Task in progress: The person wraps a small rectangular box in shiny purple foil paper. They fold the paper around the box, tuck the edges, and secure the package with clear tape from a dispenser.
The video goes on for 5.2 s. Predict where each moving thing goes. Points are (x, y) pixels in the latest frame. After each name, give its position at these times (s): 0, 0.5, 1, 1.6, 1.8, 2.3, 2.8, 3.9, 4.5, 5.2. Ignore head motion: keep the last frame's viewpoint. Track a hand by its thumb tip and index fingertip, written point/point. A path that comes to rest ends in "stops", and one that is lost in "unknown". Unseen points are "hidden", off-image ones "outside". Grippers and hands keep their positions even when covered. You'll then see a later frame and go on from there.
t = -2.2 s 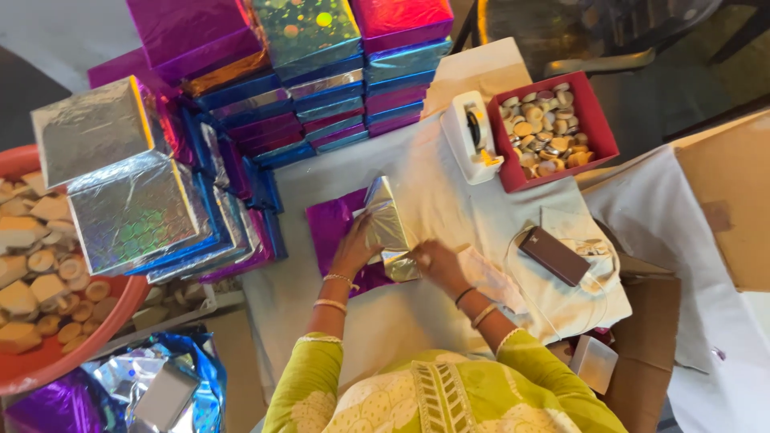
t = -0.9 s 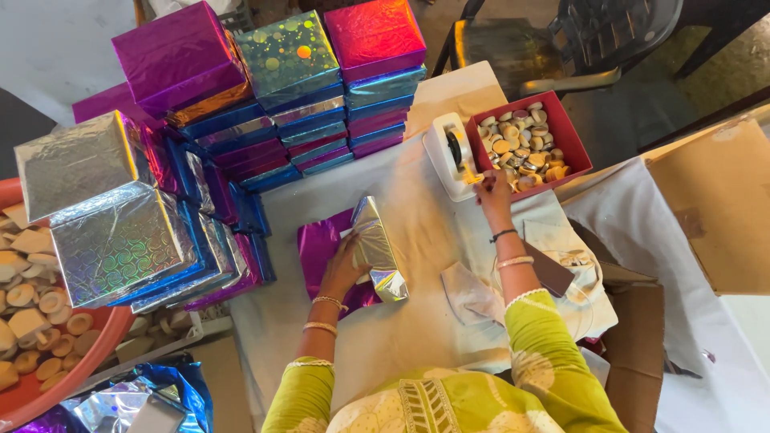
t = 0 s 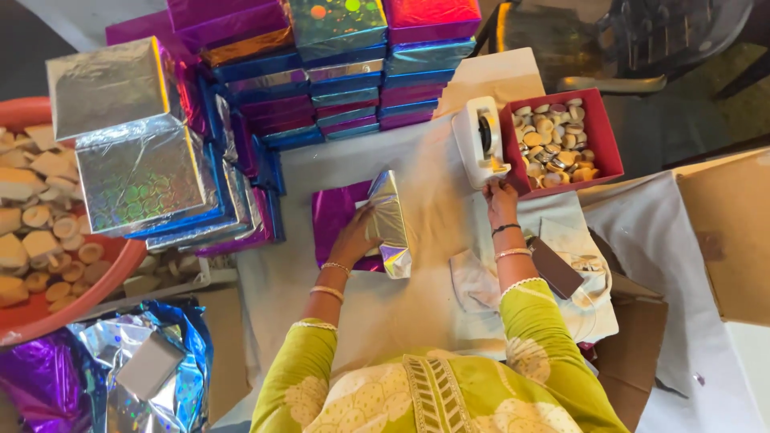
left hand: (382, 242)/(373, 206) (384, 244)/(376, 209) (383, 243)/(374, 212) (375, 244)/(370, 211) (380, 247)/(373, 213) (381, 247)/(373, 212) (375, 235)/(366, 231) stops
right hand: (492, 176)/(491, 178) (415, 218)/(415, 219) (378, 231)/(378, 226) (374, 220)/(373, 206) (377, 229)/(384, 204) (394, 213)/(396, 211) (395, 242)/(387, 231) (392, 247)/(381, 227) stops

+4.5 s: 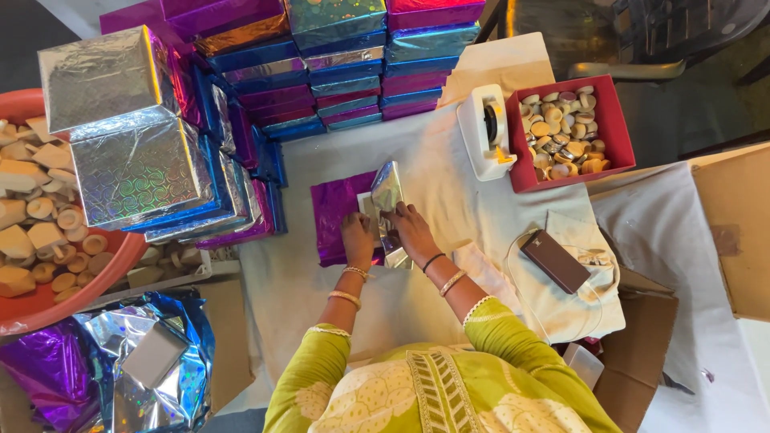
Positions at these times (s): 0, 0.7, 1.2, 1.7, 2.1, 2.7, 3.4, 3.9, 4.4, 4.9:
purple and silver foil wrapping paper: (361, 218) (361, 218) (362, 217) (361, 217) (360, 215) (362, 218) (363, 224) (365, 223) (369, 222) (386, 217)
left hand: (369, 218)/(365, 220) (373, 223)/(370, 220) (370, 223)/(367, 212) (375, 220)/(371, 220) (374, 219)/(369, 220) (365, 218)/(356, 212) (348, 239)/(329, 226) (346, 243)/(325, 235) (345, 249)/(338, 214) (382, 246)/(370, 199)

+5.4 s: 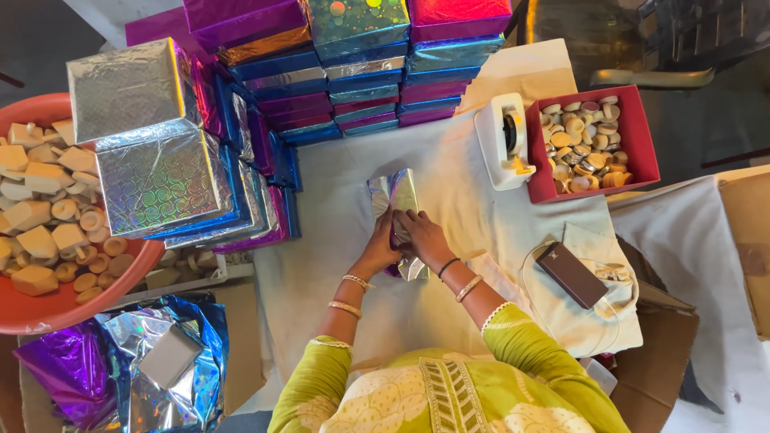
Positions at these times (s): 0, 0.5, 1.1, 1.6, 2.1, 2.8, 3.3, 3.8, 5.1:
left hand: (404, 253)/(390, 204) (410, 254)/(405, 212) (388, 281)/(393, 272) (380, 255)/(365, 242) (396, 294)/(400, 279) (396, 239)/(388, 201) (396, 239)/(397, 199) stops
right hand: (401, 245)/(396, 214) (412, 220)/(396, 203) (406, 222)/(393, 205) (406, 219)/(394, 206) (407, 218)/(393, 204) (408, 221)/(395, 208) (420, 214)/(420, 201) (530, 172)/(532, 160) (524, 160)/(527, 158)

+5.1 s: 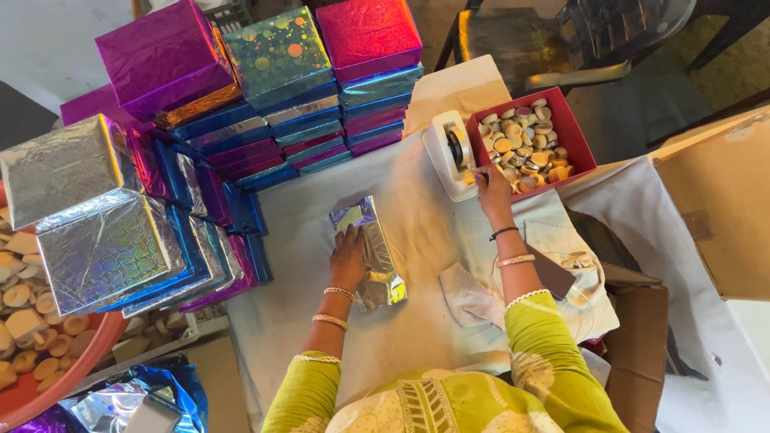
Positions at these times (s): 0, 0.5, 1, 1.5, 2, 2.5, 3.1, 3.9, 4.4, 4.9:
purple and silver foil wrapping paper: (368, 251) (368, 250) (370, 250) (370, 252) (369, 253) (371, 251) (370, 250) (372, 217) (378, 222) (379, 219)
left hand: (367, 268)/(361, 226) (366, 265)/(360, 226) (369, 270)/(363, 228) (368, 265)/(364, 227) (367, 267)/(364, 228) (370, 267)/(363, 226) (356, 244)/(322, 232) (366, 214)/(355, 197) (372, 211)/(368, 208) (375, 205)/(361, 190)
right hand: (477, 171)/(479, 169) (475, 187)/(476, 188) (450, 226)/(450, 227) (373, 242)/(375, 240) (372, 244)/(377, 237) (383, 246)/(391, 233) (376, 248)/(387, 232) (386, 227)/(396, 199) (388, 214)/(395, 189) (391, 204)/(400, 195)

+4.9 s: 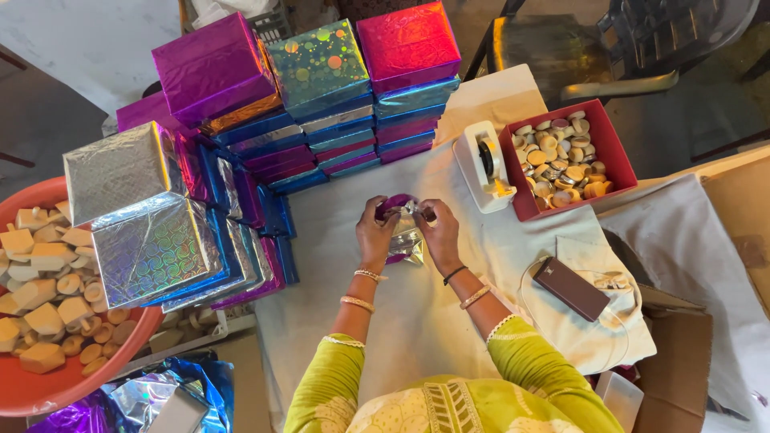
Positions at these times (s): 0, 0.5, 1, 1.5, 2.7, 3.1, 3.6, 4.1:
left hand: (398, 214)/(385, 199) (397, 211)/(387, 196) (391, 208)/(388, 197) (390, 236)/(368, 229) (388, 238)/(393, 223) (394, 239)/(398, 223) (385, 227)/(379, 210) (391, 220)/(378, 200)
right hand: (414, 213)/(423, 205) (412, 220)/(416, 210) (409, 226)/(407, 214) (411, 234)/(396, 222) (409, 224)/(404, 205) (412, 224)/(406, 206) (417, 217)/(412, 195) (414, 213)/(407, 198)

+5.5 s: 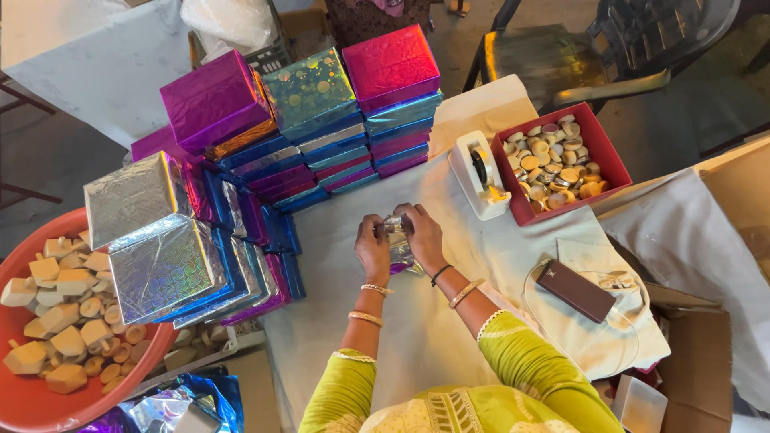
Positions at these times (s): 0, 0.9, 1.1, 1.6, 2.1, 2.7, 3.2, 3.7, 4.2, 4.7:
left hand: (379, 225)/(378, 219) (386, 229)/(385, 221) (387, 233)/(387, 230) (387, 237)/(387, 235) (383, 255)/(388, 243) (384, 259)/(396, 239) stops
right hand: (404, 217)/(397, 210) (402, 226)/(403, 210) (404, 229)/(403, 224) (408, 240)/(403, 232) (410, 247)/(403, 238) (412, 246)/(413, 237) (497, 192)/(503, 192) (493, 191)/(501, 189) (494, 206)/(503, 205) (493, 203)/(492, 205)

